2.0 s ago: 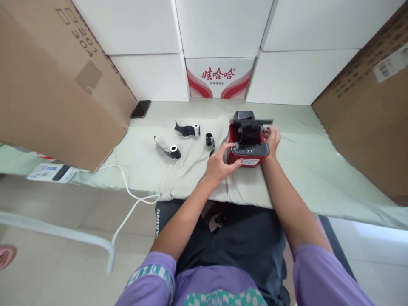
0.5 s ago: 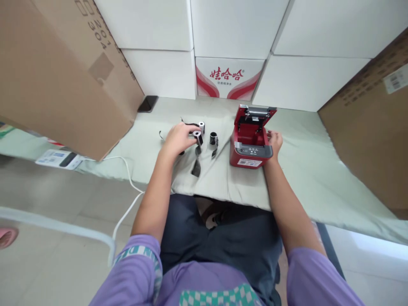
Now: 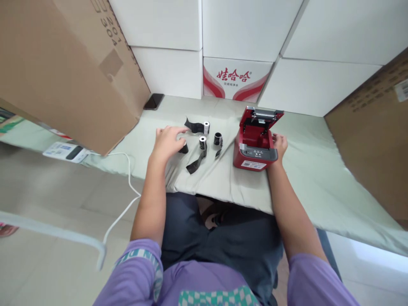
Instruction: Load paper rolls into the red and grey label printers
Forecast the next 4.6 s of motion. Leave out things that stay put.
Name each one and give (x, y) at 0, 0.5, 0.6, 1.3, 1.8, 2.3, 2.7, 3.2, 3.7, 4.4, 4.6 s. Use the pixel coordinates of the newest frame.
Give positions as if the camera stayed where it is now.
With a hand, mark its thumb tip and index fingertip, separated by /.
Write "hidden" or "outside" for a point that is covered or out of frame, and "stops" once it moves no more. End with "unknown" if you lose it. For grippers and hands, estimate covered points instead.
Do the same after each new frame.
red label printer: (254, 150) (255, 148) (256, 148) (254, 149) (252, 152) (252, 151) (257, 147) (258, 146) (257, 146) (257, 148) (266, 150)
thick paper roll with black tail: (183, 147) (186, 131) (185, 129) (180, 147) (263, 137) hidden hidden hidden hidden hidden hidden
left hand: (186, 142)/(192, 133) (186, 134)/(180, 126) (186, 133)/(180, 125) (187, 139)/(196, 132) (253, 140)/(254, 133) (251, 142)/(250, 143) (254, 164)/(262, 161) (250, 161)/(254, 138) (250, 161)/(251, 141) (250, 168)/(242, 137) (258, 172)/(252, 138)
right hand: (277, 134)/(274, 136) (277, 135)/(274, 136) (276, 134)/(274, 136) (276, 132)/(273, 136) (276, 134)/(273, 136) (277, 130)/(272, 130) (285, 124)/(274, 121) (273, 145)/(273, 125) (273, 147)/(273, 126) (272, 152)/(267, 139) (281, 158)/(277, 144)

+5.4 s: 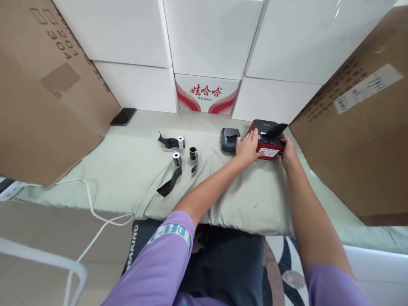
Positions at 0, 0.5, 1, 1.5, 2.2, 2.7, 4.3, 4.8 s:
small grey label printer: (229, 140) (230, 142) (227, 161) (222, 171) (221, 174) (221, 172) (211, 171) (207, 172)
white paper roll with black tail: hidden hidden hidden hidden hidden hidden (229, 146) (206, 129)
left hand: (261, 155)/(259, 129) (232, 144)/(222, 135) (229, 167)/(222, 149) (226, 172)/(215, 154) (226, 172)/(215, 159) stops
right hand: (282, 138)/(278, 138) (245, 143)/(244, 137) (238, 167)/(239, 156) (233, 169)/(241, 158) (233, 168)/(241, 158) (238, 155)/(237, 147) (232, 149)/(234, 145) (204, 132)/(204, 126)

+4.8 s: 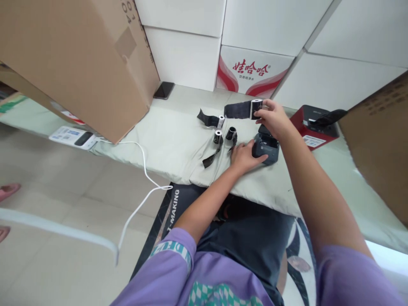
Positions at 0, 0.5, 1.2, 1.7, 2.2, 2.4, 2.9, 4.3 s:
small grey label printer: (266, 148) (262, 147) (269, 132) (264, 150) (270, 134) (271, 132) (266, 143) (266, 142)
white paper roll with black tail: (221, 122) (221, 120) (221, 118) (245, 112) (285, 149) (286, 149) (291, 166) (267, 141)
white paper roll with black tail: (256, 109) (238, 114) (237, 121) (236, 125) stops
left hand: (268, 156)/(254, 141) (268, 155)/(253, 140) (261, 156)/(256, 150) (267, 156)/(254, 142) (267, 156)/(259, 146) (266, 156)/(258, 144) stops
right hand: (252, 112)/(251, 106) (233, 120)/(234, 111) (218, 118)/(222, 120) (241, 117)/(237, 109) (282, 140)/(277, 138) (291, 137)/(278, 134) (286, 169)/(280, 162) (266, 141)/(263, 138)

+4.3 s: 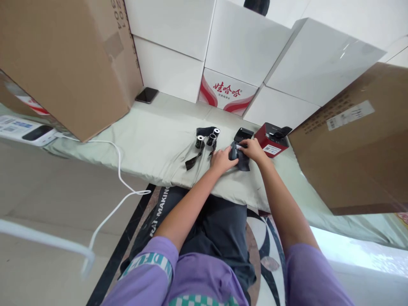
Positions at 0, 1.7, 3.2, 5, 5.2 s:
red label printer: (272, 140) (272, 140) (272, 140) (270, 127) (251, 145)
small grey label printer: (240, 148) (241, 156) (249, 155) (279, 165) (279, 165)
left hand: (237, 159)/(232, 149) (228, 158)/(232, 143) (231, 157)/(236, 143) (265, 136)/(263, 130) (249, 152)/(243, 148)
right hand: (240, 148)/(238, 145) (236, 170)/(242, 156) (241, 164)/(257, 148) (266, 138)/(274, 125) (251, 154)/(258, 141)

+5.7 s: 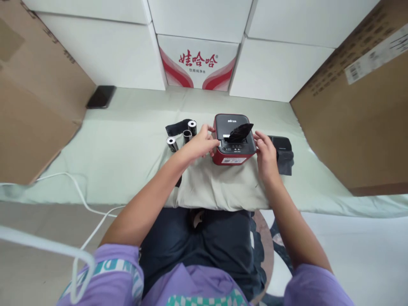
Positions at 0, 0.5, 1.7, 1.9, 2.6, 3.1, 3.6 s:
thick paper roll with black tail: hidden (231, 135) (167, 107) (141, 130) (146, 149) stops
white paper roll with black tail: (192, 128) (192, 128) (192, 128) (192, 128) (195, 123) (193, 123) (207, 122)
left hand: (219, 144)/(217, 134) (218, 140)/(217, 135) (257, 266)/(261, 266) (257, 262)/(255, 262) (256, 262)/(255, 257) (255, 261)/(255, 257) (253, 264)/(254, 259)
right hand: (258, 139)/(253, 130) (249, 133)/(243, 132) (159, 118)/(162, 101) (133, 137)/(131, 127) (191, 127)/(196, 121) (196, 131)/(193, 129) (206, 115)/(201, 111)

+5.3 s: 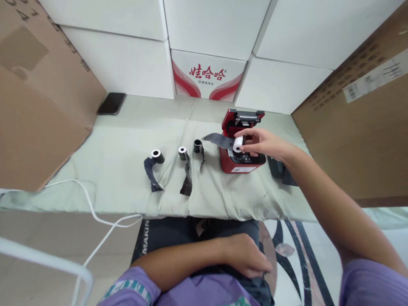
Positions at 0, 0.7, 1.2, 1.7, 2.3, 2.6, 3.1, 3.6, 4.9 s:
red label printer: (242, 153) (242, 153) (242, 153) (242, 153) (243, 151) (243, 151) (244, 151) (243, 149) (274, 124)
left hand: (262, 276)/(259, 269) (262, 275)/(260, 269) (269, 268)/(271, 266) (228, 121)/(227, 113) (233, 143)/(229, 142) (233, 144)/(232, 145) (247, 158)/(250, 148) (233, 169)/(246, 154) (271, 153)/(276, 133)
right hand: (237, 149)/(232, 138) (233, 145)/(231, 135) (240, 143)/(229, 141) (260, 123)/(256, 126) (256, 145)/(251, 135) (256, 146)/(250, 134) (258, 148)/(250, 139) (255, 151)/(248, 143) (299, 141)/(292, 139)

